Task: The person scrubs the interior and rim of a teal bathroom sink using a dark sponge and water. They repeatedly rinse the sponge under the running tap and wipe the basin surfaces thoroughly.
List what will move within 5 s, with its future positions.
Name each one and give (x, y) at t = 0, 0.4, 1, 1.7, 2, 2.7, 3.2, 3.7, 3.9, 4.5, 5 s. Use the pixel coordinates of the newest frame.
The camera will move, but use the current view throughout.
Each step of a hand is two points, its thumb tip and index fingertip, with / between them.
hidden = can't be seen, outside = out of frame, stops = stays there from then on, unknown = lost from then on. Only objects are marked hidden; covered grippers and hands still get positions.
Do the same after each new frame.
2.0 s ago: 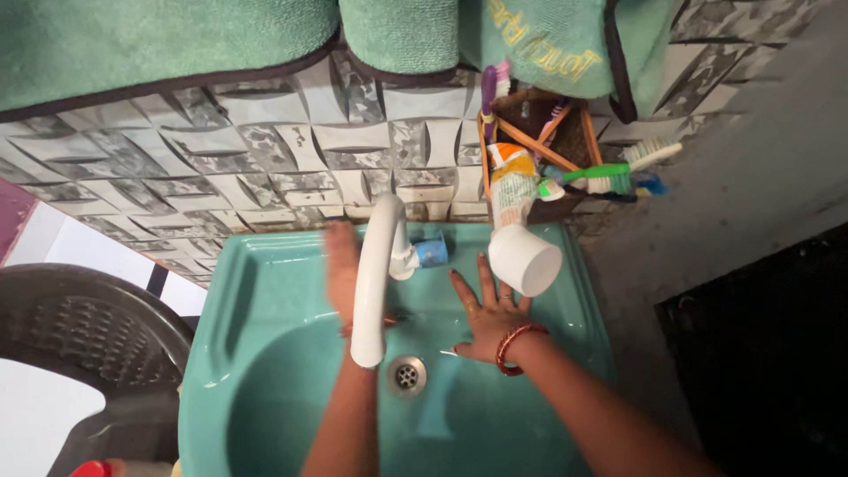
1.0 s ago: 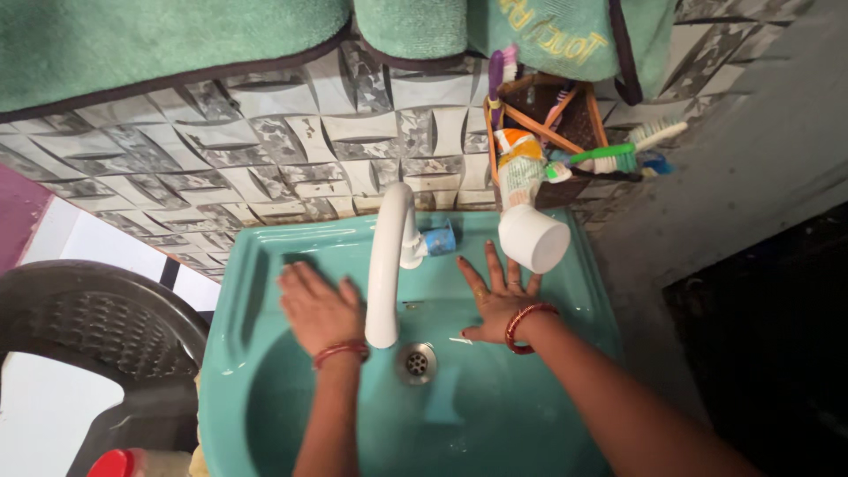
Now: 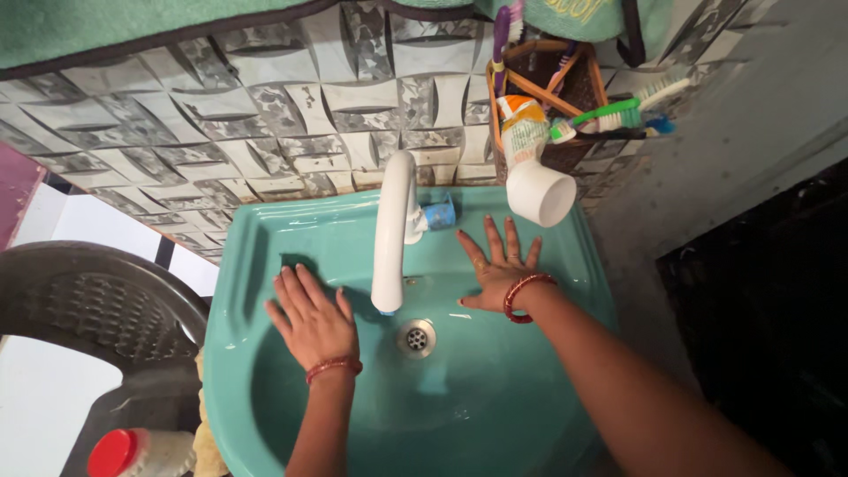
dark green scrub sponge: (299, 265) (343, 246) (282, 267) (264, 251) (282, 220) (276, 231) (267, 282) (279, 228) (271, 260) (324, 228) (301, 227)
left hand: (346, 288)/(302, 264) (361, 288)/(342, 246) (272, 280)/(278, 271) (273, 261)/(260, 249) (285, 234)/(270, 217) (278, 243)/(266, 233) (264, 286)/(259, 277) (283, 243)/(266, 231) (289, 275)/(266, 257) (332, 245)/(314, 200) (332, 246)/(318, 219)
right hand: (462, 308)/(460, 233) (459, 307)/(458, 231) (358, 355)/(333, 298) (345, 326)/(309, 258) (350, 330)/(311, 256) (335, 333)/(305, 251) (335, 334)/(303, 252) (335, 337)/(306, 255) (334, 332)/(303, 256) (340, 254)/(330, 216) (344, 264)/(338, 222)

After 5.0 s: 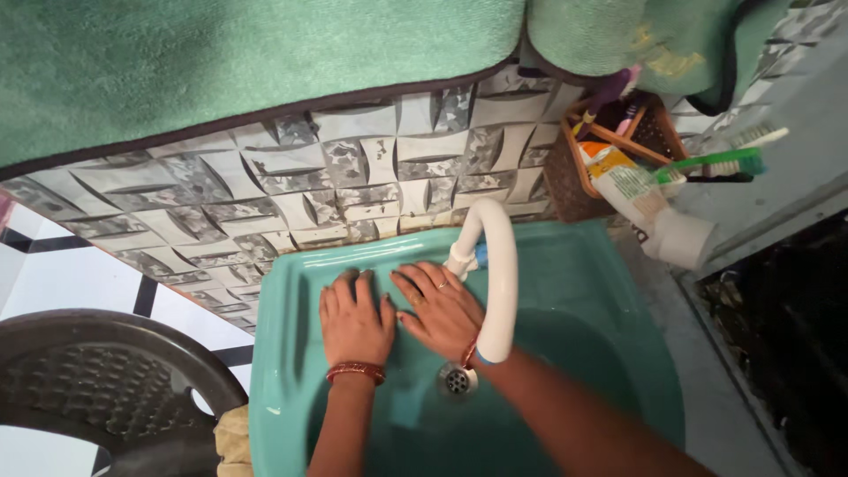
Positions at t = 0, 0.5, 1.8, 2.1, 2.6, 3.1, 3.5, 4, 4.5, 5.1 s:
dark green scrub sponge: (351, 280) (400, 270) (362, 291) (418, 276) (440, 282) (563, 273) (521, 267) hidden hidden (586, 274)
left hand: (384, 297)/(368, 270) (365, 298)/(372, 289) (356, 326)/(345, 288) (341, 325)/(344, 307) (345, 329)/(355, 327) (353, 314)/(354, 311) (477, 278)/(436, 253) (507, 291)/(503, 285) (512, 300)/(514, 294) (508, 306)/(503, 295)
right hand: (400, 316)/(391, 274) (401, 313)/(385, 283) (377, 367)/(360, 313) (398, 345)/(402, 286) (440, 346)/(432, 296) (526, 323)/(543, 276) (509, 328)/(517, 278) (524, 322)/(526, 268) (546, 326)/(553, 264) (568, 326)/(560, 280)

